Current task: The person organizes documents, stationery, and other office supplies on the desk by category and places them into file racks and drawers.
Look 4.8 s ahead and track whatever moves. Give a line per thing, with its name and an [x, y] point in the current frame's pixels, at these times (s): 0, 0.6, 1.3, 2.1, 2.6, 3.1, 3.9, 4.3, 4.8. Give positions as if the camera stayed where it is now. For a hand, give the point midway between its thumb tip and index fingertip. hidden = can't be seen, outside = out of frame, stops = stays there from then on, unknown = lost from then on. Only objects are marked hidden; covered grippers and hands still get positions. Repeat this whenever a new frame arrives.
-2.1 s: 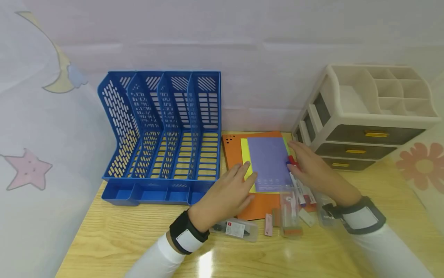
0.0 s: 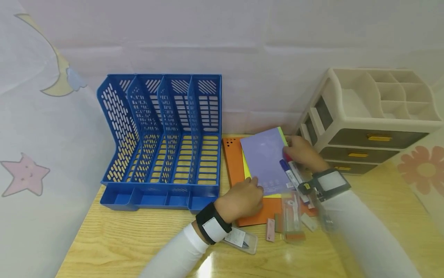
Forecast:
purple notebook with green spine: [268, 160] [270, 153] [266, 148] [256, 142] [251, 138] [247, 142] [223, 134] [204, 130] [193, 122]
left hand: [265, 199] [266, 192] [271, 165] [261, 151] [249, 144] [243, 141] [214, 139] [197, 137] [189, 128]
right hand: [289, 143] [293, 135] [291, 131] [260, 145] [256, 146] [287, 144] [307, 156] [307, 162] [306, 166]

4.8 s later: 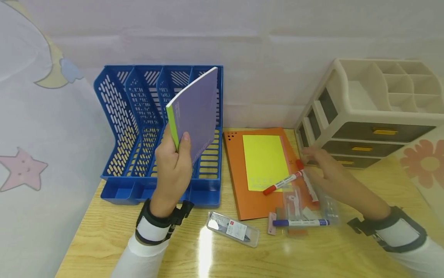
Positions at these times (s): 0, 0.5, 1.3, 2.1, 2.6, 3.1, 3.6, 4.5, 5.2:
purple notebook with green spine: [194, 116] [201, 108] [208, 104] [216, 121] [222, 123] stops
left hand: [191, 123] [198, 108] [207, 104] [223, 119] [226, 123] [223, 124] [222, 124] [253, 153] [255, 165]
right hand: [309, 161] [307, 163] [308, 165] [307, 167] [308, 167] [308, 168] [307, 162] [295, 162] [293, 163]

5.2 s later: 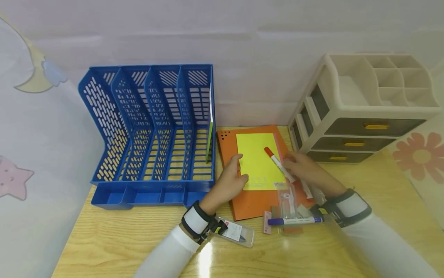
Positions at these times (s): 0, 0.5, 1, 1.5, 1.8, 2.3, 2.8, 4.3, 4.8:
yellow notebook with pink spine: [260, 161] [260, 161] [261, 160] [263, 159] [264, 157] [268, 147] [270, 134] [242, 143] [232, 139]
left hand: [249, 163] [249, 164] [247, 162] [247, 162] [247, 163] [248, 153] [250, 141] [238, 140] [229, 144]
right hand: [287, 160] [289, 159] [290, 158] [290, 162] [288, 164] [292, 152] [292, 148] [260, 178] [279, 168]

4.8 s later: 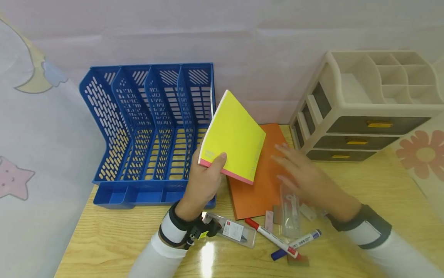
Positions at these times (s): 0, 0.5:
yellow notebook with pink spine: [233, 139] [207, 140]
left hand: [230, 144] [202, 145]
right hand: [280, 168] [289, 168]

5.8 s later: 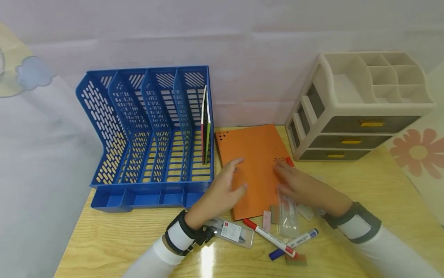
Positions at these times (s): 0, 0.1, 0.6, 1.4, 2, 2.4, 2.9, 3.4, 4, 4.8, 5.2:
orange folder: [257, 170] [257, 170] [257, 170] [257, 169] [259, 165] [262, 161] [262, 159] [259, 155] [260, 146] [261, 139] [257, 137]
red-capped white marker: [291, 165] [293, 165] [299, 168] [312, 195] stops
left hand: [251, 171] [250, 171] [242, 171] [243, 170] [244, 164] [241, 157] [246, 156] [240, 157] [235, 160] [238, 156] [240, 160]
right hand: [281, 178] [281, 178] [285, 178] [289, 177] [291, 175] [294, 174] [293, 174] [297, 161] [292, 155] [298, 145] [296, 144]

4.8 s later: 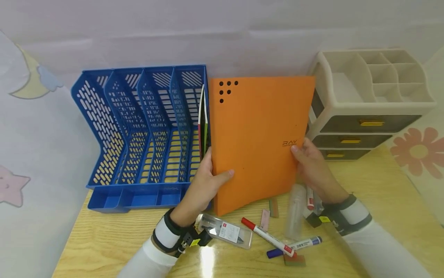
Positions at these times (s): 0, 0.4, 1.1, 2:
orange folder: [259, 139] [254, 137] [244, 127] [204, 129]
left hand: [235, 157] [237, 160] [224, 164] [180, 158]
right hand: [297, 145] [295, 144] [293, 146] [292, 159]

